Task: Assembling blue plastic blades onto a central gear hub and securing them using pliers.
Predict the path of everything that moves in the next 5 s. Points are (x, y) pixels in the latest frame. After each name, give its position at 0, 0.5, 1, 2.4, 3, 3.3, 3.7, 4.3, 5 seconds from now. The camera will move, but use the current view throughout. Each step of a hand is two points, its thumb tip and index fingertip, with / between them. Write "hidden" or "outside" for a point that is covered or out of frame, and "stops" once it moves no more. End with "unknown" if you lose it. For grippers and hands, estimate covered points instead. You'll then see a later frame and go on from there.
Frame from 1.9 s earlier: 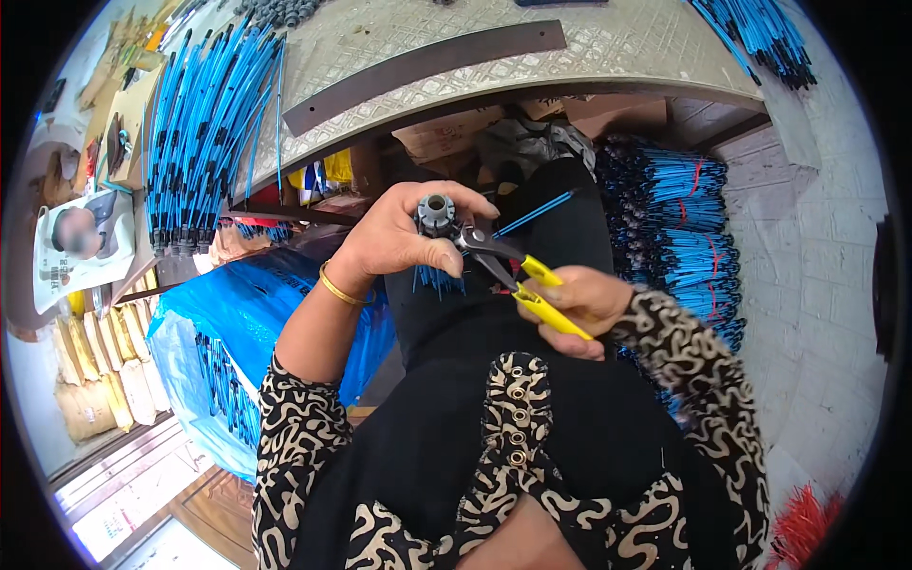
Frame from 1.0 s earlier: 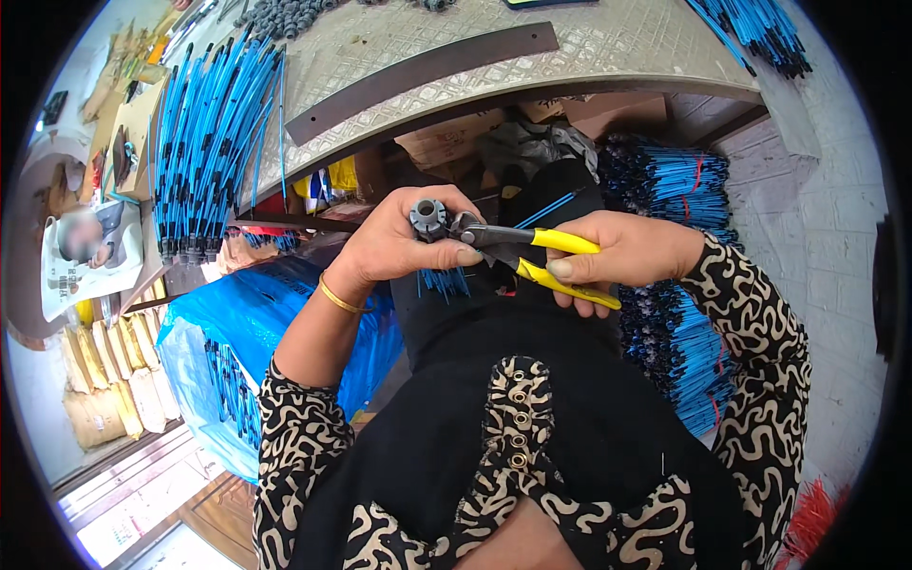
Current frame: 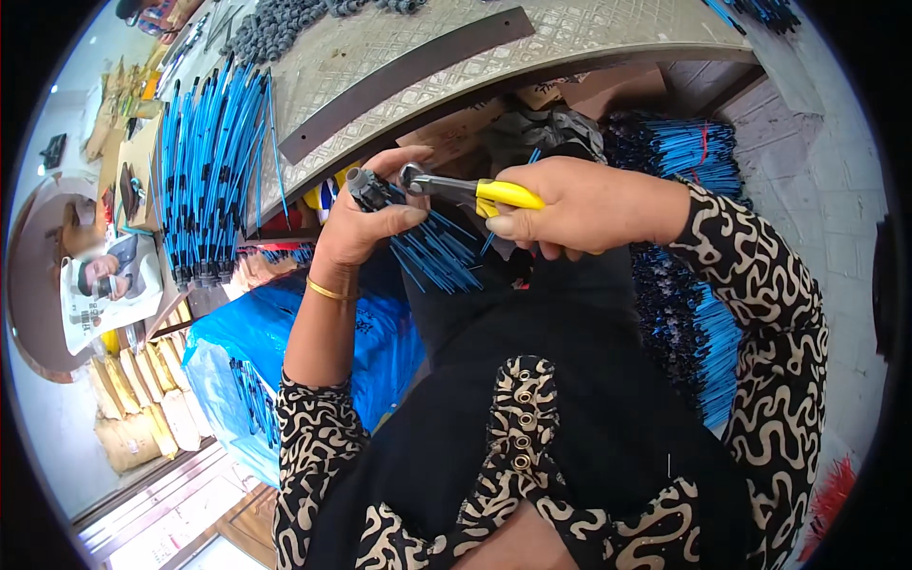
yellow-handled pliers: (476, 191) (569, 89) (637, 17) stops
bundle of blue ribs with hub: (416, 237) (404, 234) (424, 222) (424, 325) (435, 326) (441, 320) (467, 271) (470, 289) (452, 320)
gray plastic gear hub: hidden hidden hidden hidden hidden hidden hidden outside (430, 293)
left hand: (426, 217)/(430, 158) (400, 200)/(403, 158) (261, 166)/(283, 129) (395, 306)/(406, 311) (407, 294)/(411, 304) (408, 291)/(408, 292) (403, 169)/(406, 166) outside (427, 305)/(437, 284)
right hand: (495, 231)/(507, 223) (579, 123)/(591, 98) (519, 186)/(480, 110) (485, 324)/(418, 255) (454, 342)/(414, 296) (449, 333)/(432, 318) (468, 289)/(450, 283) (474, 295)/(466, 292) (458, 325)/(450, 311)

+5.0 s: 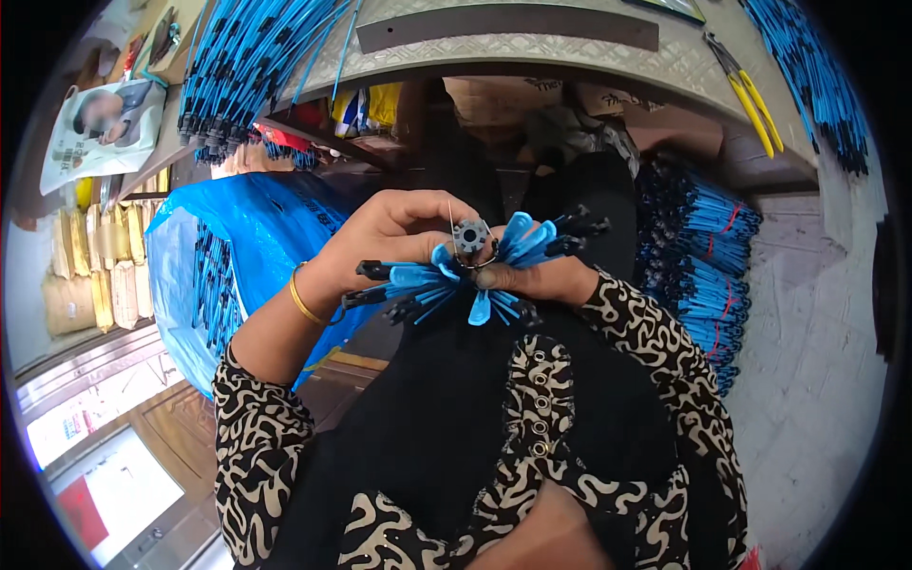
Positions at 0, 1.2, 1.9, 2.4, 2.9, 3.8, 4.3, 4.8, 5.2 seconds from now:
bundle of blue ribs with hub: (473, 274) (472, 289) (479, 291) (478, 311) (500, 174) (477, 176) (487, 179) (488, 178) (477, 184)
gray plastic gear hub: (470, 237) (462, 270) (476, 270) (480, 307) (503, 164) (462, 175) (485, 181) (482, 175) (465, 188)
left hand: (463, 248)/(479, 231) (456, 293)/(469, 244) (467, 298)/(477, 249) (458, 313)/(482, 245) (378, 179)/(372, 120) (478, 189)/(486, 163) (490, 201)/(502, 170) (492, 196)/(500, 173) (488, 197)/(485, 181)
right hand: (474, 281)/(465, 264) (471, 297)/(481, 266) (492, 280)/(483, 262) (481, 316)/(461, 283) (492, 196)/(488, 175) (463, 268)/(469, 193) (465, 286)/(467, 210) (466, 294)/(465, 222) (515, 254)/(500, 191)

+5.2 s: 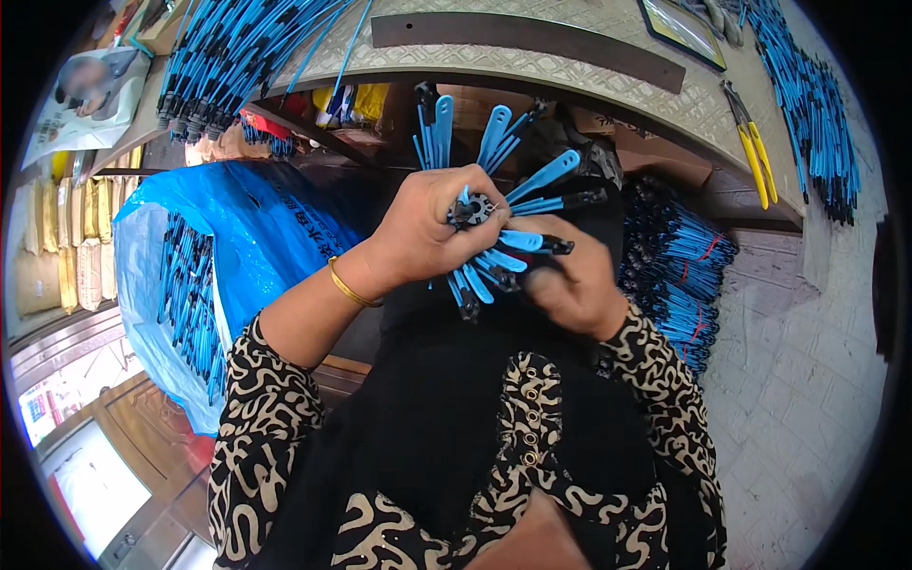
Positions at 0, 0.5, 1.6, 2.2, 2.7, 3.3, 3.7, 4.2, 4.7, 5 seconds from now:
yellow-handled pliers: (750, 141) (750, 141) (572, 220) (556, 246) (563, 270) (554, 282) (551, 268) (538, 235) (538, 264) (545, 271)
bundle of blue ribs with hub: (484, 207) (496, 200) (489, 214) (478, 254) (475, 238) (482, 221) (480, 190) (457, 191) (462, 200) (475, 199)
gray plastic gear hub: (472, 209) (482, 203) (476, 218) (469, 258) (467, 236) (469, 222) (477, 194) (443, 196) (454, 202) (464, 201)
left hand: (494, 221)/(494, 205) (501, 226)/(494, 206) (498, 246)/(489, 217) (487, 283)/(481, 250) (487, 250)/(482, 228) (492, 278)/(502, 229) (503, 256)/(512, 213) (475, 256)/(481, 211) (488, 259)/(489, 211) (490, 257)/(498, 219)
right hand: (517, 283)/(510, 218) (547, 249)/(514, 202) (612, 239)/(604, 212) (576, 246)/(564, 230) (575, 317)/(578, 293) (576, 332)/(538, 311) (587, 302)/(560, 241) (572, 306)/(529, 279) (556, 306)/(531, 266) (577, 316)/(526, 311)

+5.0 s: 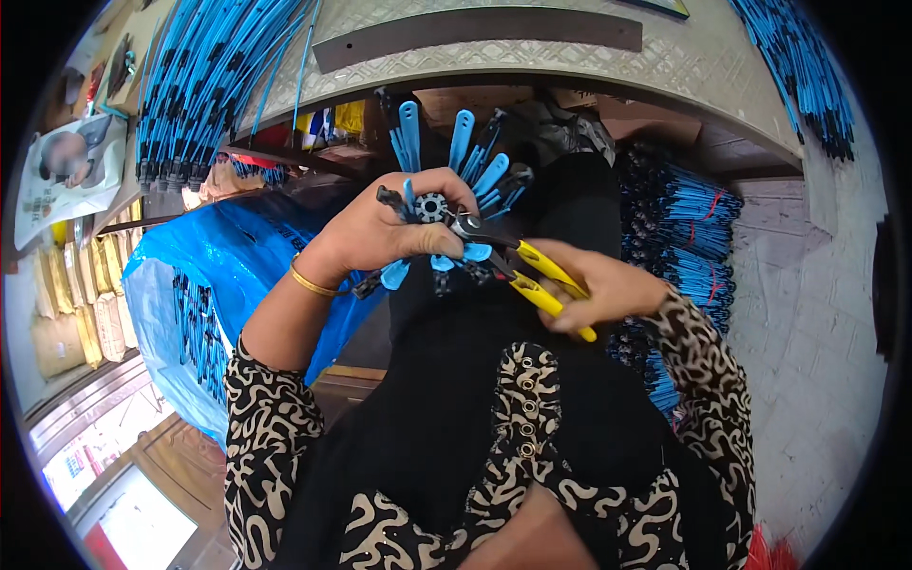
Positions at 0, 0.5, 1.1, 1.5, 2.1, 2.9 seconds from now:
yellow-handled pliers: (519, 266) (526, 273) (532, 265) (542, 276) (633, 267) (759, 196)
bundle of blue ribs with hub: (442, 204) (450, 218) (449, 222) (445, 230) (461, 200) (438, 137)
gray plastic gear hub: (430, 208) (440, 220) (436, 227) (432, 233) (444, 211) hidden
left hand: (465, 259)/(470, 219) (469, 280)/(483, 223) (473, 281)/(483, 228) (467, 284)/(476, 241) (469, 247)/(491, 188) outside
right hand: (570, 303)/(518, 304) (559, 281)/(547, 313) (558, 274)/(559, 296) (549, 288)/(549, 300) (583, 259)/(591, 232) (551, 198)/(533, 108)

